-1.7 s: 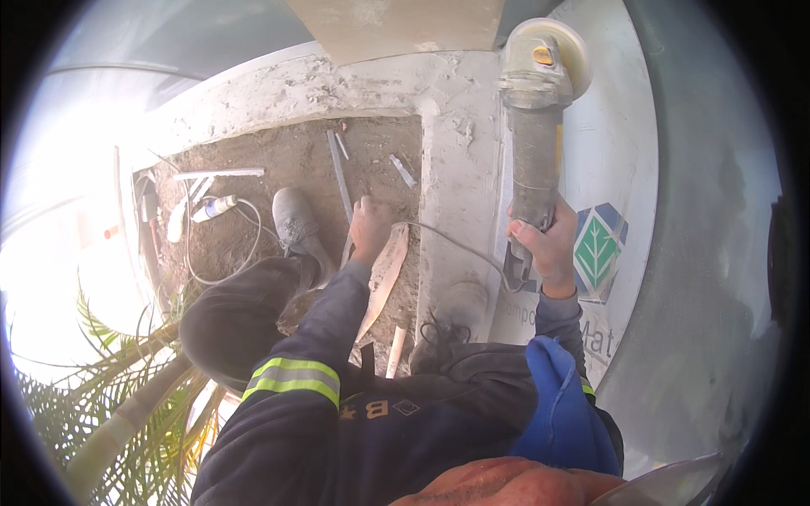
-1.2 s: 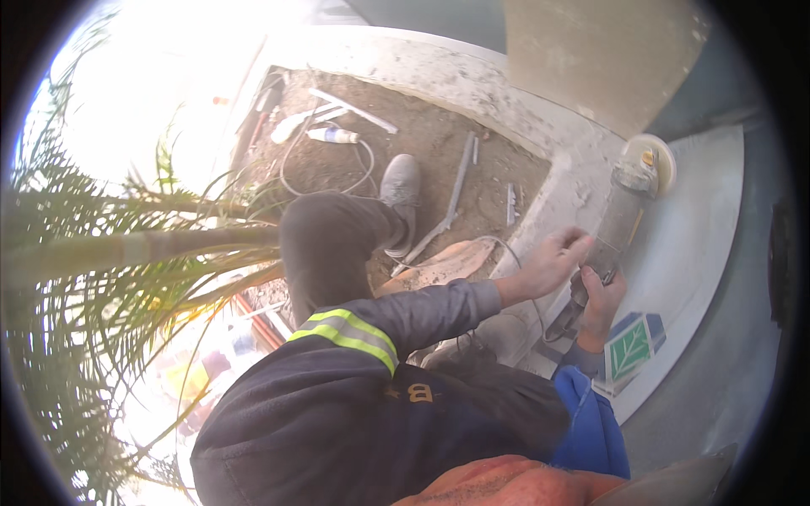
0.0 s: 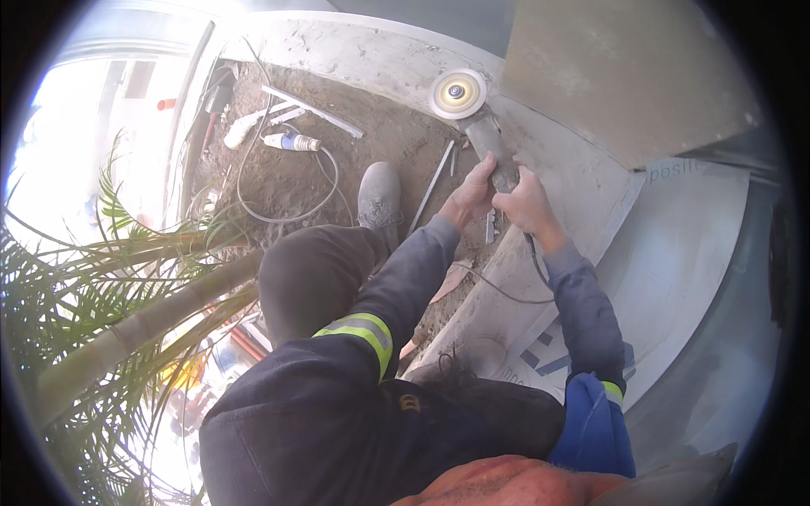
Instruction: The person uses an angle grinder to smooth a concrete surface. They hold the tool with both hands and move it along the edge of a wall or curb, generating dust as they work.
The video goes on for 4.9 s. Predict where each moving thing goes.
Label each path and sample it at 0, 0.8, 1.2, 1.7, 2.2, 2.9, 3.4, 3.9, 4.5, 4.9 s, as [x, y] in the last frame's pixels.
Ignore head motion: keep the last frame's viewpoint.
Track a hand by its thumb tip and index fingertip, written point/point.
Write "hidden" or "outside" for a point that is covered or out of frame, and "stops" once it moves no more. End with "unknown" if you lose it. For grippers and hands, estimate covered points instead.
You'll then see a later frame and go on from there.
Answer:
angle grinder: [482, 132] [501, 108] [490, 107] [424, 67] [322, 31] [294, 32] [339, 64] [444, 88] [383, 59] [299, 36]
grey extension cable with white and blue plug: [259, 218] [259, 218] [251, 194] [275, 241] [313, 319] [349, 344] [303, 316] [275, 273] [263, 239] [260, 220]
left hand: [487, 149]/[516, 155] [306, 188]/[297, 182] [259, 204]/[257, 205] [288, 249]/[280, 252] [327, 324]/[334, 329] [382, 410]/[373, 410] [342, 320]/[345, 325] [304, 274]/[312, 282] [273, 245]/[280, 254] [256, 248]/[264, 255]
right hand: [500, 194]/[507, 171] [508, 160]/[518, 168] [504, 152]/[511, 147] [437, 100]/[452, 97] [336, 49]/[354, 47] [306, 53]/[314, 53] [352, 84]/[365, 87] [456, 121]/[481, 113] [393, 82]/[417, 77] [305, 53]/[327, 46]

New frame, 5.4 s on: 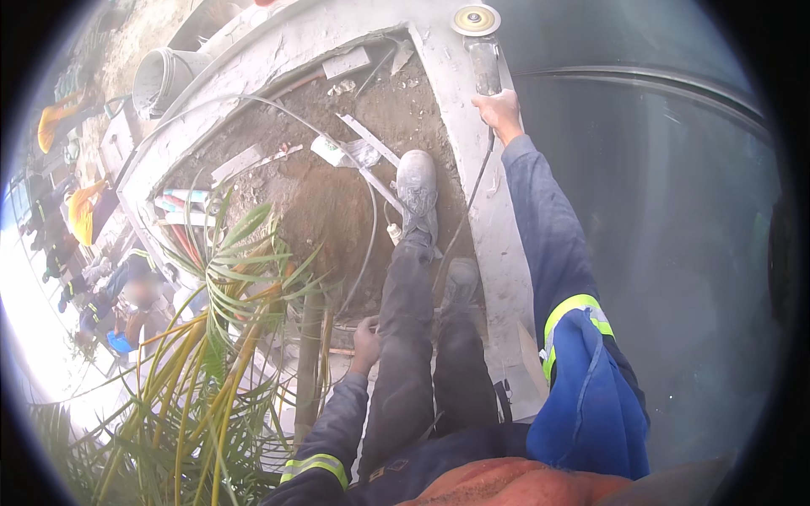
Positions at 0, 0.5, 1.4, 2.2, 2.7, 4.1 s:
angle grinder: [483, 61] [469, 6] [429, 9] [466, 1] [476, 21] [404, 37]
grey extension cable with white and blue plug: [359, 272] [369, 251] [371, 249] [372, 247] [375, 243] [347, 162]
palm fronds: [202, 367] [202, 367] [202, 367] [202, 367] [202, 367] [174, 431]
left hand: [382, 327]/[378, 319] [355, 304]/[348, 293] [364, 300]/[358, 295] [364, 300]/[360, 298] [370, 299]/[367, 296] [233, 280]/[217, 275]
right hand: [476, 102]/[486, 111] [465, 39]/[473, 48] [451, 38]/[460, 34] [458, 26]/[461, 28] [482, 60]/[489, 63] [434, 69]/[440, 63]

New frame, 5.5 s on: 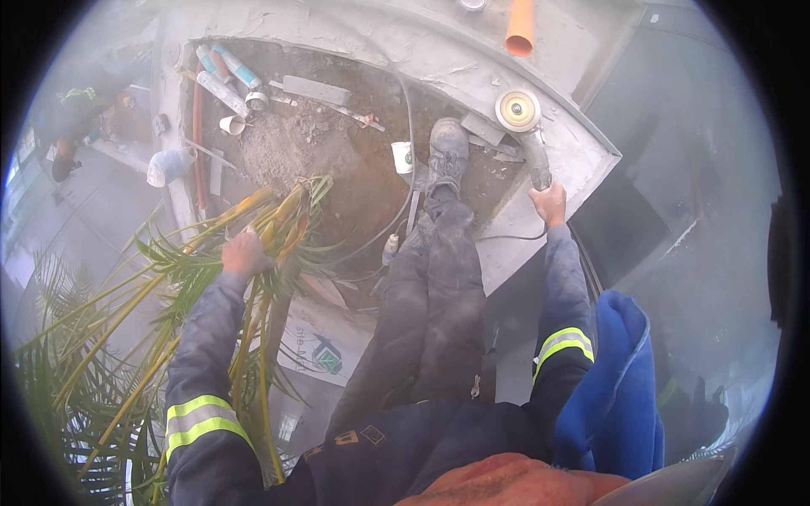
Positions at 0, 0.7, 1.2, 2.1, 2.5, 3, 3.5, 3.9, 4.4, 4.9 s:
angle grinder: [532, 144] [522, 128] [533, 140] [564, 158] [573, 168] [564, 146] [539, 119] [511, 107] [511, 100] [495, 84]
grey extension cable with white and blue plug: [410, 190] [410, 190] [410, 190] [291, 190] [280, 180] [294, 146] [307, 155] [279, 190] [342, 190] [311, 183]
palm fronds: [202, 297] [184, 287] [176, 246] [170, 261] stops
left hand: [269, 262]/[250, 239] [267, 258]/[251, 245] [310, 183]/[292, 171] [283, 182]/[284, 186] [279, 171]/[280, 176] [304, 159]/[304, 149] [326, 164]/[329, 155] [293, 189]/[295, 191] [349, 201]/[345, 205] [325, 186]/[320, 189]
right hand: [531, 188]/[541, 183] [524, 174]/[535, 164] [530, 182]/[543, 174] [559, 194]/[577, 183] [570, 204]/[590, 193] [571, 186]/[589, 171] [552, 161]/[569, 142] [534, 147]/[545, 125] [533, 142]/[544, 122] [524, 126]/[534, 111]

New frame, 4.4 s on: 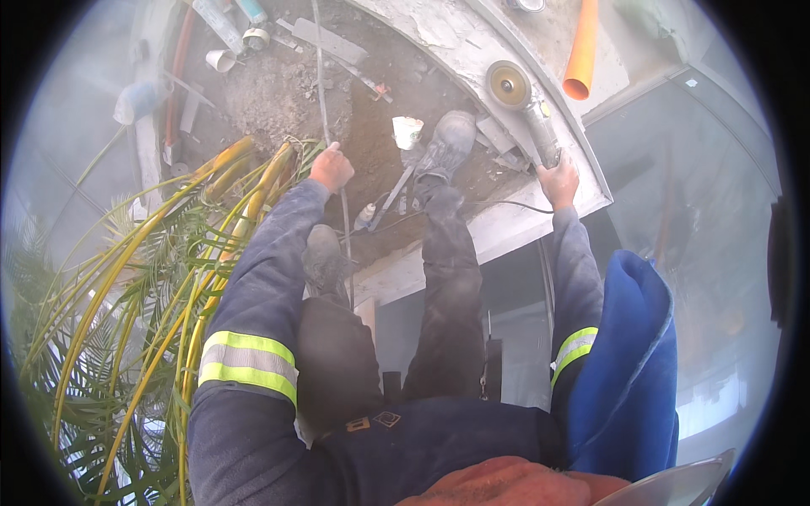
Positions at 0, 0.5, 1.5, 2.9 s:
angle grinder: [534, 116] [526, 97] [496, 75] [446, 23]
grey extension cable with white and blue plug: [330, 154] [297, 143] [104, 68] [188, 114]
left hand: [339, 172]/[333, 175] [316, 151]/[309, 153] [107, 48]/[104, 45] [197, 122]/[188, 114]
right hand: [541, 164]/[558, 150] [539, 148]/[553, 137] [511, 133]/[520, 117] [463, 70]/[478, 59]

